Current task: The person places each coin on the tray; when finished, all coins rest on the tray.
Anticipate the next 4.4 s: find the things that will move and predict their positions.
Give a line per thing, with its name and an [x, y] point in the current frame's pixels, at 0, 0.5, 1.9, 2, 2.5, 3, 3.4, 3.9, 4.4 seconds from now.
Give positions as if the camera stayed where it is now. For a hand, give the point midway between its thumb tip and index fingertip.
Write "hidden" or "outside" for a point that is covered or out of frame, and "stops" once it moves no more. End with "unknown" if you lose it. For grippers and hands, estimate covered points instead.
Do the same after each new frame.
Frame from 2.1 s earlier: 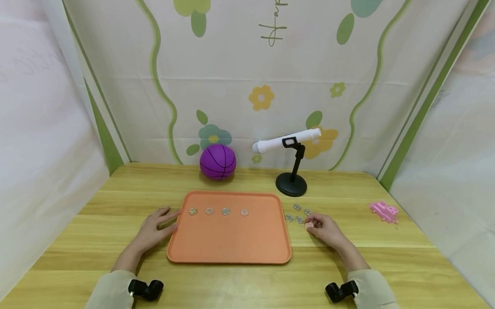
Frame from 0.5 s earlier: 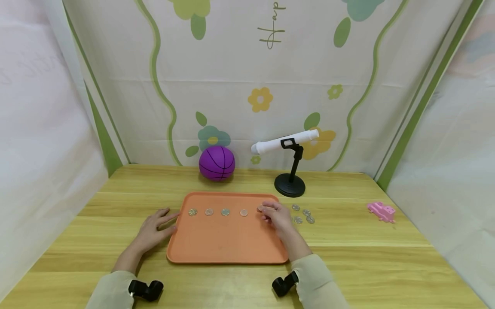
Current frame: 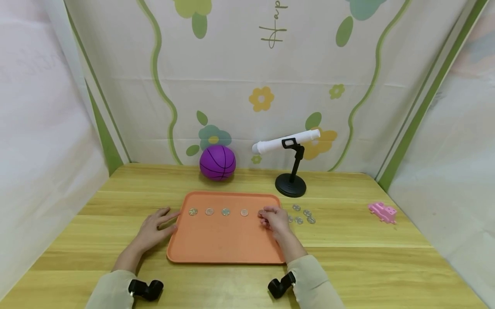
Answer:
right hand: [261, 211] [261, 212] [299, 209] [302, 210] [304, 217] [301, 221] [300, 223] [301, 225] [303, 219]

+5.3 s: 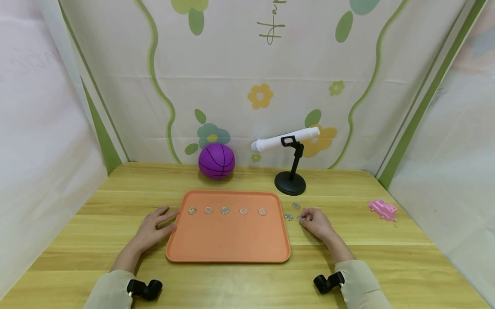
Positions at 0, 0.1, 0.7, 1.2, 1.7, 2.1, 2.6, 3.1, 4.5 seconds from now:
silver coin: [302, 220] [301, 221] [301, 219] [300, 215] [276, 202] [241, 203] [204, 215] [190, 224] [185, 231]
right hand: [302, 221] [302, 221] [301, 221] [297, 215] [277, 201] [242, 202] [202, 215] [187, 225] [195, 219]

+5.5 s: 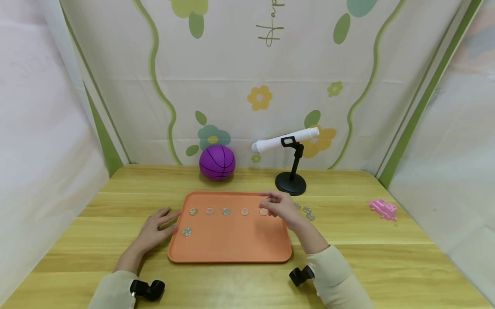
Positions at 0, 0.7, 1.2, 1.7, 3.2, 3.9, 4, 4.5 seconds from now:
silver coin: [289, 216] [289, 216] [289, 216] [289, 216] [292, 215] [277, 198] [270, 198] [229, 203]
right hand: [259, 200] [291, 206] [293, 213] [290, 218] [291, 216] [277, 198] [271, 197] [229, 204]

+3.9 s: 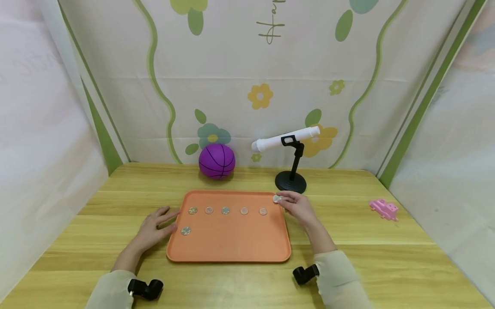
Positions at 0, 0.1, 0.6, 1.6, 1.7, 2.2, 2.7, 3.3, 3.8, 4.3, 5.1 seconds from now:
silver coin: [277, 198] [270, 198] [228, 203] [203, 229] stops
right hand: [277, 198] [270, 197] [228, 203] [201, 230] [201, 230] [203, 229] [221, 213] [266, 198] [305, 198] [317, 208] [312, 216]

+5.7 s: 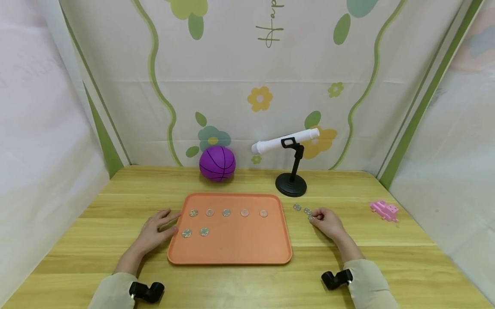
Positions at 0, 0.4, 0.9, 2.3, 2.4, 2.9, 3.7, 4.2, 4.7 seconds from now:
silver coin: [312, 217] [313, 218] [314, 215] [230, 218] [228, 221] [224, 228] stops
right hand: [313, 220] [313, 219] [312, 215] [231, 217] [227, 220] [223, 228] [222, 231] [232, 218] [267, 203]

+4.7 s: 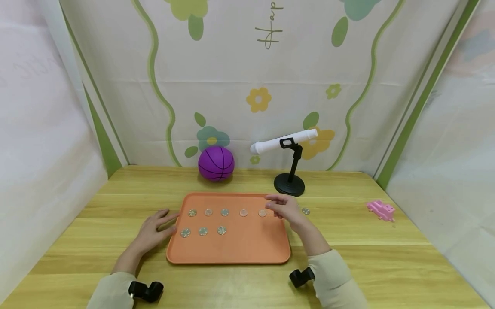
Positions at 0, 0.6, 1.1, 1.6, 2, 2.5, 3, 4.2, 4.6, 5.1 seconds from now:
silver coin: [306, 211] [306, 211] [306, 211] [305, 210] [305, 211] [305, 212] [307, 212] [251, 216] [246, 225] [245, 228]
right hand: [265, 203] [300, 204] [308, 210] [307, 211] [307, 214] [307, 214] [304, 212] [250, 217] [244, 225] [242, 228]

